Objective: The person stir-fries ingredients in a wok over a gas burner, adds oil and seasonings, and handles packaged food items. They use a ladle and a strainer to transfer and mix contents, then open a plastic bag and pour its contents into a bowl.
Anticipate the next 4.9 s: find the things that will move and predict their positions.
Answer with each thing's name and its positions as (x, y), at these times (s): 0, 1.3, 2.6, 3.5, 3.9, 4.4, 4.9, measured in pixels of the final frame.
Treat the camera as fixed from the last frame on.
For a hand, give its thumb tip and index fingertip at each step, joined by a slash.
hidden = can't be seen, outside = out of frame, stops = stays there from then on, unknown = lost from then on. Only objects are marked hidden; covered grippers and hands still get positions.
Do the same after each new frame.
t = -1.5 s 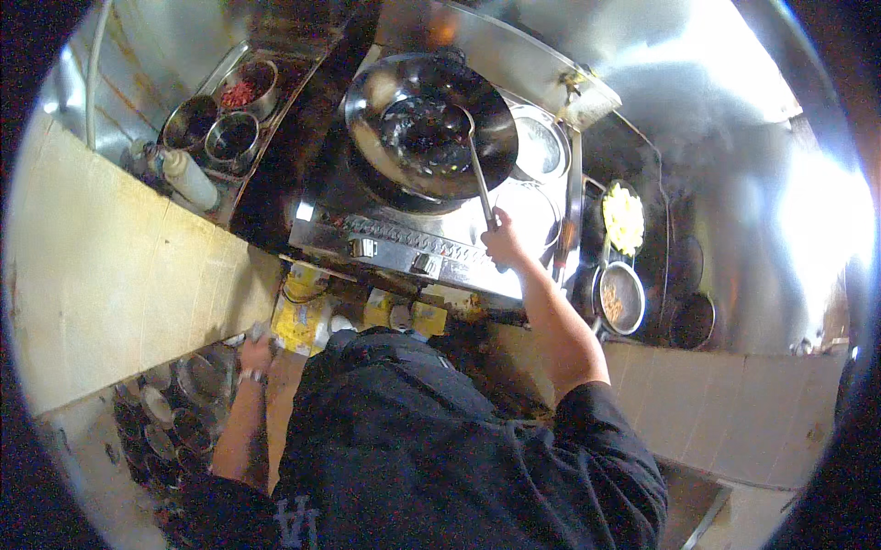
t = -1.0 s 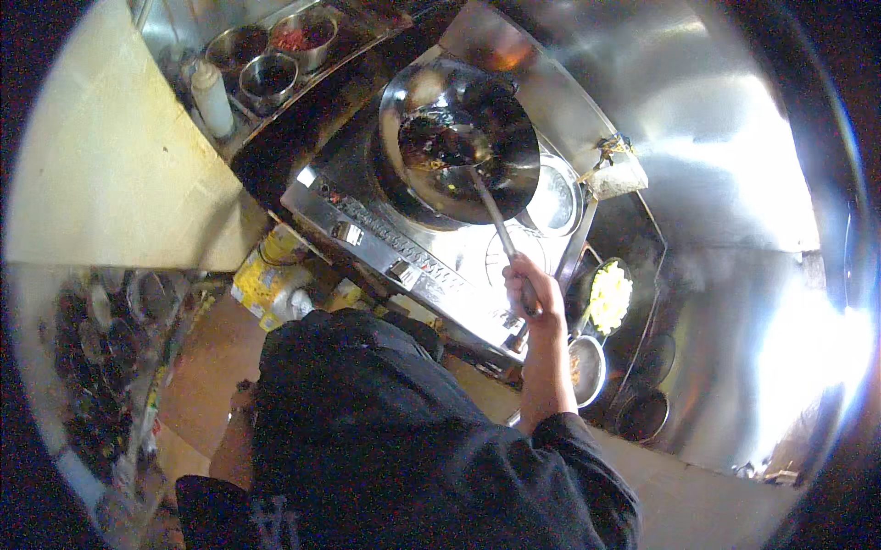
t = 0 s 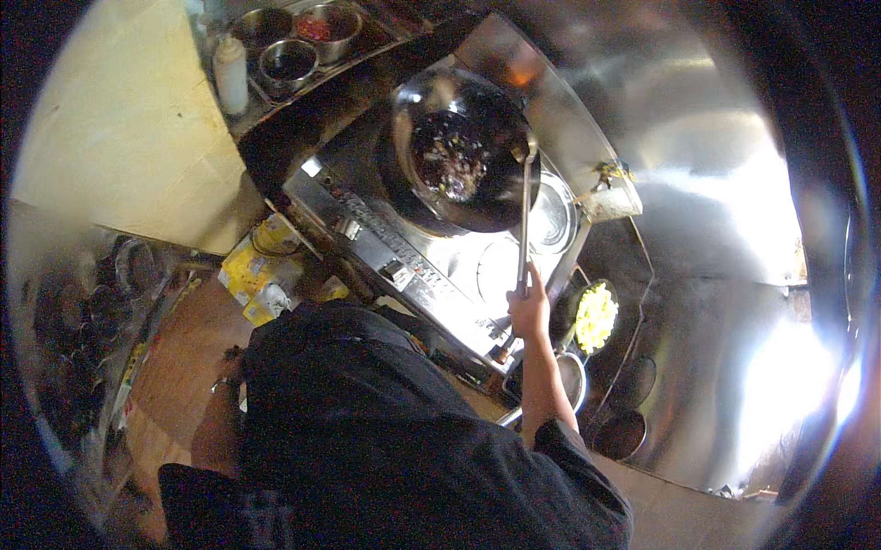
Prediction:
long steel ladle with wooden grip: (526, 209) (289, 97) (510, 202) (175, 413) (95, 434) (64, 388) (57, 367)
small metal seasoning spoon: hidden hidden hidden hidden (56, 373) (40, 317) (38, 306)
small grey cloth: (233, 355) (214, 376) (237, 336) (182, 435) (114, 461) (76, 419) (65, 392)
left hand: (247, 354)/(241, 359) (226, 376)/(222, 372) (235, 326)/(229, 330) (188, 449)/(193, 439) (118, 466)/(118, 458) (78, 423)/(79, 415) (65, 394)/(69, 389)
right hand: (513, 290)/(529, 263) (295, 168)/(308, 142) (500, 293)/(518, 266) (236, 406)/(240, 400) (134, 354)/(135, 344) (73, 279)/(74, 273) (75, 264)/(78, 264)

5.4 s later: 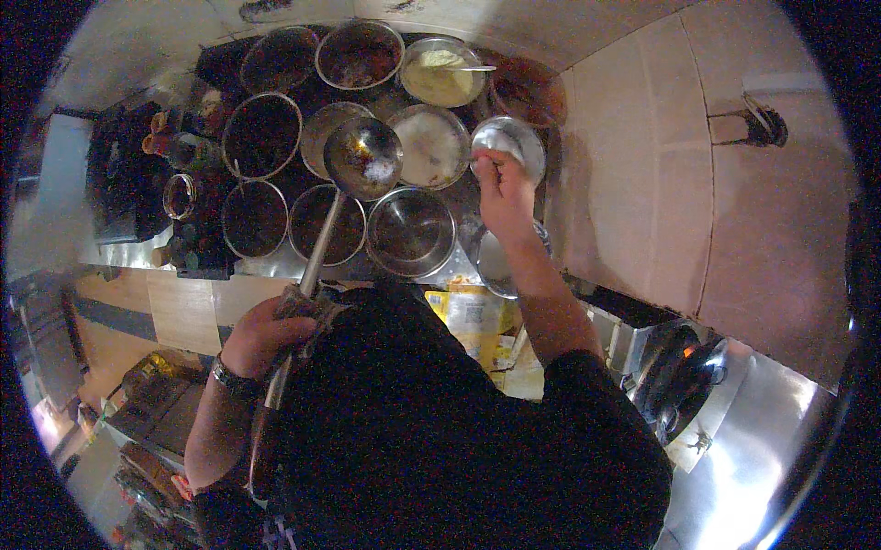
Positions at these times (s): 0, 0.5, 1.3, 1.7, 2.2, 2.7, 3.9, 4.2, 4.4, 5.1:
long steel ladle with wooden grip: (322, 245) (322, 238) (321, 225) (353, 214) (345, 184) (353, 173) (400, 198) (403, 203) (408, 205) (406, 212)
small metal seasoning spoon: (468, 164) (488, 168) (509, 147) (480, 66) (490, 67) (482, 73) (559, 163) (582, 160) (574, 142) (606, 156)
small grey cloth: (308, 309) (309, 307) (305, 296) (331, 273) (328, 237) (337, 224) (370, 251) (375, 256) stops
left hand: (310, 323)/(317, 314) (311, 319)/(317, 311) (312, 308)/(318, 302) (335, 287)/(339, 285) (334, 249)/(337, 256) (341, 236)/(339, 246) (375, 264)/(375, 269) (380, 269)/(380, 273) stops
right hand: (483, 161)/(483, 155) (506, 163)/(495, 163) (515, 152)/(506, 150) (480, 91)/(480, 84) (503, 92)/(494, 89) (485, 94)/(476, 91) (537, 183)/(529, 178) (566, 185)/(557, 178) (548, 175)/(546, 168) (572, 176)/(566, 166)

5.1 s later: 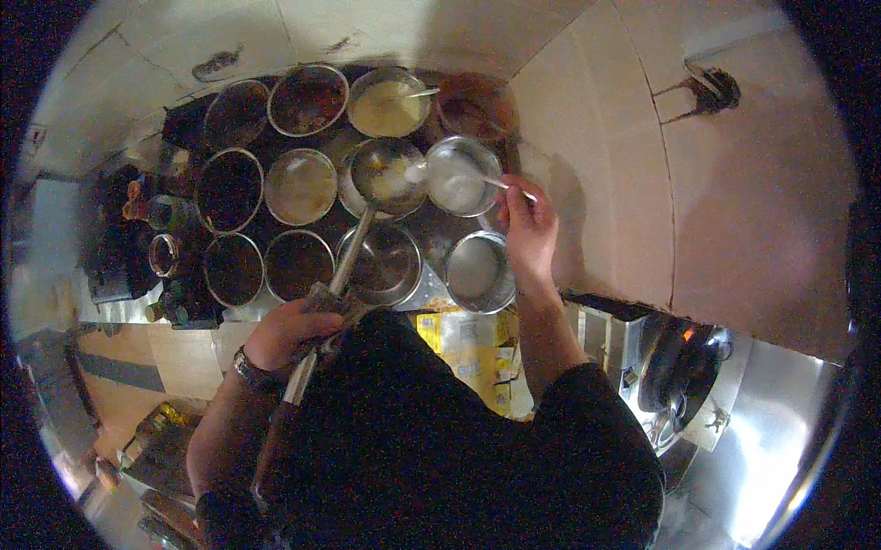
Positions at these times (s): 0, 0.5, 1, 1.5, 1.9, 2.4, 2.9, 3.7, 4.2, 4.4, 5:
long steel ladle with wooden grip: (351, 256) (223, 308) (213, 332) (218, 327) (218, 327) (217, 326) (214, 319) (215, 331) (201, 413) (215, 437) (524, 507)
small metal seasoning spoon: (493, 181) (329, 183) (319, 193) (329, 195) (317, 199) (310, 197) (314, 195) (392, 185) hidden hidden hidden
small grey cloth: (329, 304) (230, 378) (224, 390) (227, 386) (227, 386) (225, 385) (222, 379) (227, 393) (238, 386) (256, 415) (309, 389)
left hand: (333, 317)/(335, 317) (234, 395)/(244, 381) (223, 404)/(231, 389) (226, 400)/(235, 384) (228, 401)/(236, 385) (226, 399)/(234, 386) (223, 393)/(230, 380) (222, 405)/(238, 400) (218, 430)/(235, 423) (247, 470)/(264, 455) (319, 391)/(309, 382)
right hand: (517, 190)/(510, 181) (344, 193)/(341, 183) (335, 197)/(334, 189) (343, 193)/(342, 189) (333, 199)/(331, 193) (330, 191)/(326, 190) (341, 181)/(333, 184) (404, 187)/(408, 177) (415, 409)/(403, 376) outside/(304, 524) outside/(498, 549)

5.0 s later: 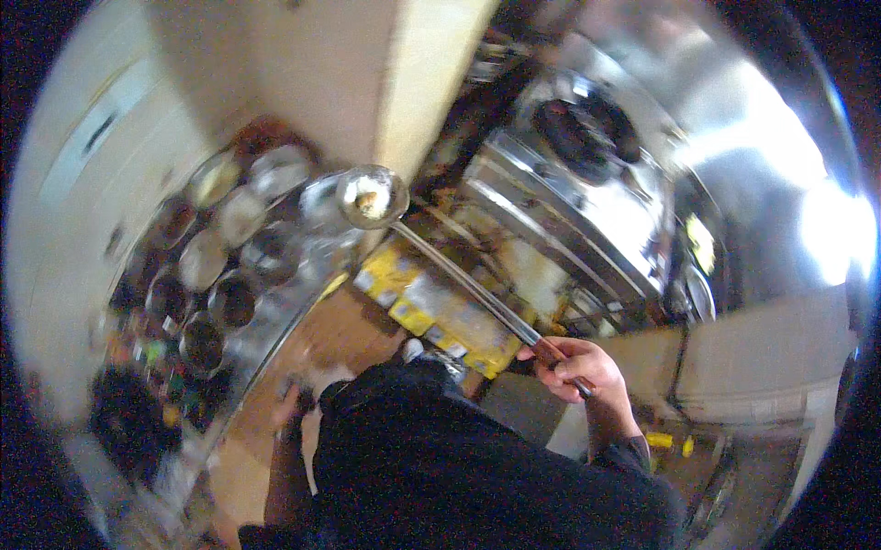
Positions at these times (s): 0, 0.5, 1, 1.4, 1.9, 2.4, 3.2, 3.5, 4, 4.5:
long steel ladle with wooden grip: (454, 272) (644, 145) (626, 129) (617, 137) hidden hidden hidden hidden hidden hidden
small grey cloth: (297, 393) hidden hidden hidden (361, 485) outside outside stops
left hand: (291, 379)/(289, 384) (357, 345)/(352, 354) (382, 335)/(379, 346) (372, 372)/(373, 381) (359, 479)/(368, 482) outside outside outside outside outside
right hand: (557, 373)/(524, 355) (636, 194)/(641, 185) (624, 149)/(624, 152) (621, 164)/(618, 164) (574, 201)/(578, 187) (325, 492)/(323, 483) (241, 536)/(242, 528) (247, 535)/(245, 527) (198, 526)/(203, 528) (160, 490)/(167, 490)

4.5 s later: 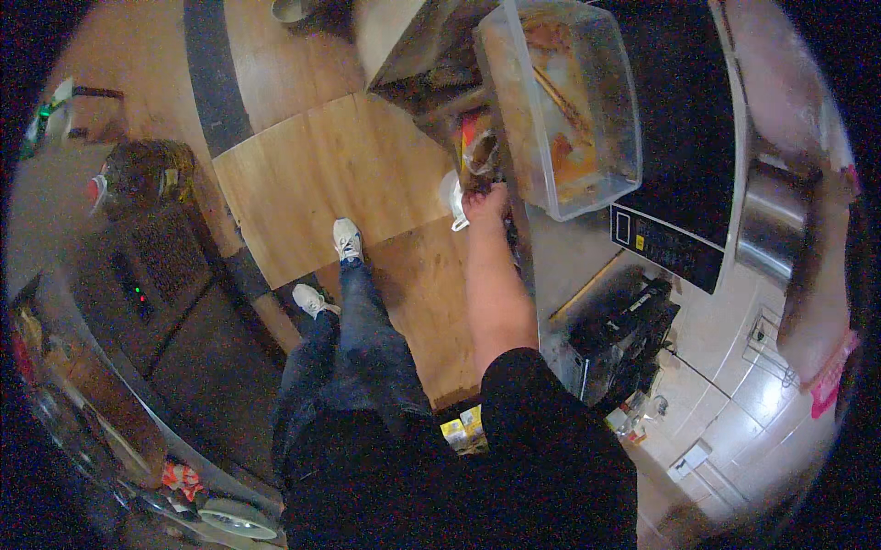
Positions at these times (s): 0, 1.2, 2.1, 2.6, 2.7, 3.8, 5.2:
cardboard box of spice bags: (478, 148) (457, 187) (391, 254) (348, 531) (359, 547) outside outside
large crumpled clear plastic bag: (480, 151) (456, 198) (386, 307) outside outside outside outside
left hand: (285, 471)/(286, 474) (284, 323)/(276, 315) (324, 320)/(322, 312) outside outside outside outside
right hand: (502, 178)/(485, 176) (459, 242)/(469, 242) (430, 343)/(432, 339) outside outside outside outside

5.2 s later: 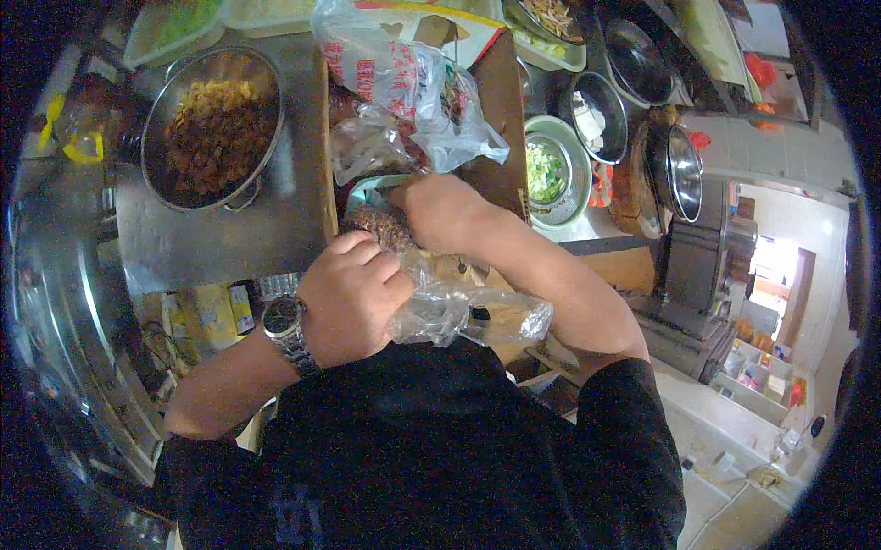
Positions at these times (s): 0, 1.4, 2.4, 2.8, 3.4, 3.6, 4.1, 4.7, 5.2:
clear bag of cinnamon sticks: (372, 140) (430, 162) (440, 203) (448, 235) (448, 247) (438, 245) (387, 263) (271, 248) (202, 252)
large crumpled clear plastic bag: (434, 296) (455, 310) stops
left hand: (396, 310)/(394, 296) (383, 209)/(354, 127) (410, 229)/(406, 161) (410, 278)/(426, 183) (413, 251)/(421, 165) (412, 255)/(425, 187) (371, 265)/(385, 202) (279, 250)/(285, 221) (185, 286)/(186, 251)
right hand: (424, 222)/(415, 215) (536, 148)/(508, 149) (497, 223)/(477, 208) (495, 278)/(466, 255) (468, 280)/(436, 241) (471, 278)/(440, 237) (427, 303)/(377, 268) (322, 289)/(293, 261) (143, 203)/(151, 193)

